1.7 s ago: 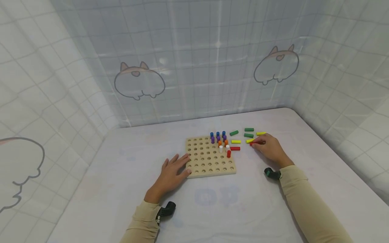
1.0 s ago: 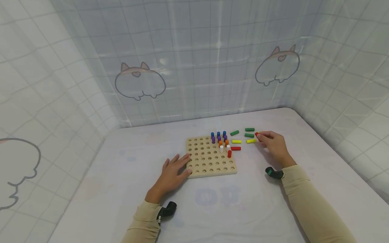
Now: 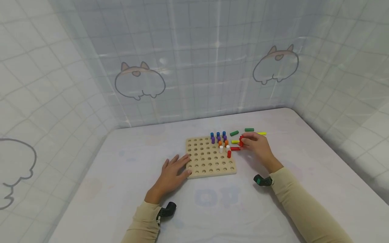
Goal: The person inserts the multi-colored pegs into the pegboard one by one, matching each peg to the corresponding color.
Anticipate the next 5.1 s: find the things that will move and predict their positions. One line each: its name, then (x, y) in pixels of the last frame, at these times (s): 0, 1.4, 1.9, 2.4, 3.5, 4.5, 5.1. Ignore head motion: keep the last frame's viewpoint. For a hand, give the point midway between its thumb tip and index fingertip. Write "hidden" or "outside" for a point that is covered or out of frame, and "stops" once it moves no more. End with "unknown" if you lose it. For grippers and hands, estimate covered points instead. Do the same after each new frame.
red peg: (241, 141) (227, 144) (226, 147) (224, 151) stops
red peg: (235, 148) hidden hidden hidden hidden (233, 146) (234, 139)
right hand: (238, 137) (222, 144) (219, 147) (217, 152) (225, 144) (229, 145) (230, 139)

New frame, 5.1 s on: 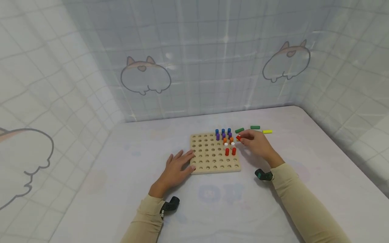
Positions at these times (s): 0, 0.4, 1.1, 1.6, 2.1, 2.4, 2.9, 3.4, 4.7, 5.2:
red peg: (239, 138) (236, 137) (225, 142) (223, 144) (222, 145) (222, 146) (220, 148) (219, 152) stops
right hand: (235, 139) (231, 133) (219, 140) (217, 143) (216, 145) (215, 145) (215, 148) (214, 151) (217, 147) (241, 133)

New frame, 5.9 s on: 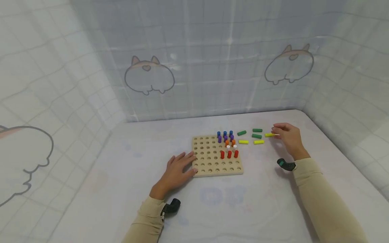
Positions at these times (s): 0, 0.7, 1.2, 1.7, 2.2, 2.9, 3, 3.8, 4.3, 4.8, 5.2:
yellow peg: (270, 135) (270, 135) (269, 134) (268, 134) (269, 132) (260, 139) (259, 141) (248, 149) (242, 154) (240, 159) (240, 161)
right hand: (270, 126) (269, 128) (264, 134) (265, 133) (266, 130) (256, 136) (254, 138) (242, 147) (238, 152) (235, 157) (235, 160)

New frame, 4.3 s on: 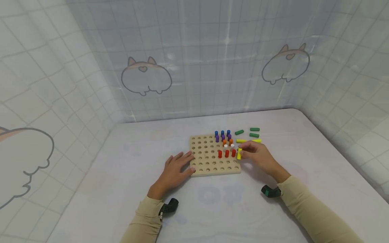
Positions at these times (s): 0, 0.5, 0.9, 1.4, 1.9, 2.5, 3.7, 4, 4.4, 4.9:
yellow peg: (239, 154) (237, 159) (237, 160) stops
right hand: (235, 151) (232, 157) (232, 159) (231, 157) (231, 158) (230, 159) (256, 139) (258, 138) (254, 140) (252, 143)

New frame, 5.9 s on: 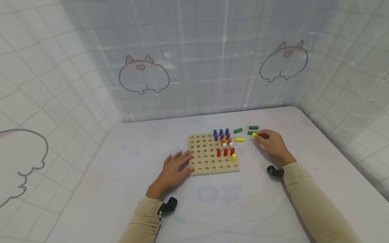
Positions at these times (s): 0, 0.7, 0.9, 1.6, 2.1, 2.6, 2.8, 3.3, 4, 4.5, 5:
yellow peg: (255, 135) (247, 140) (242, 142) (237, 146) (233, 147) (230, 151) (229, 154) (228, 155) stops
right hand: (252, 136) (242, 138) (238, 139) (234, 144) (230, 146) (225, 151) (224, 153) (223, 155) (222, 158) (228, 149) (241, 137)

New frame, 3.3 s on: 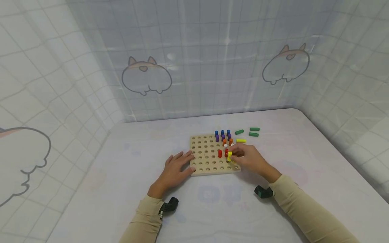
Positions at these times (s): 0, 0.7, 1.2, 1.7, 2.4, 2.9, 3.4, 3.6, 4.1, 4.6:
yellow peg: (241, 141) (241, 141) (241, 141) (241, 141) (240, 141) (241, 139) (240, 143) (239, 145) (235, 146) (230, 147)
right hand: (224, 156) (223, 159) (230, 150) (242, 139) (236, 141) (239, 140) (236, 144) (234, 143) (230, 144) (225, 147)

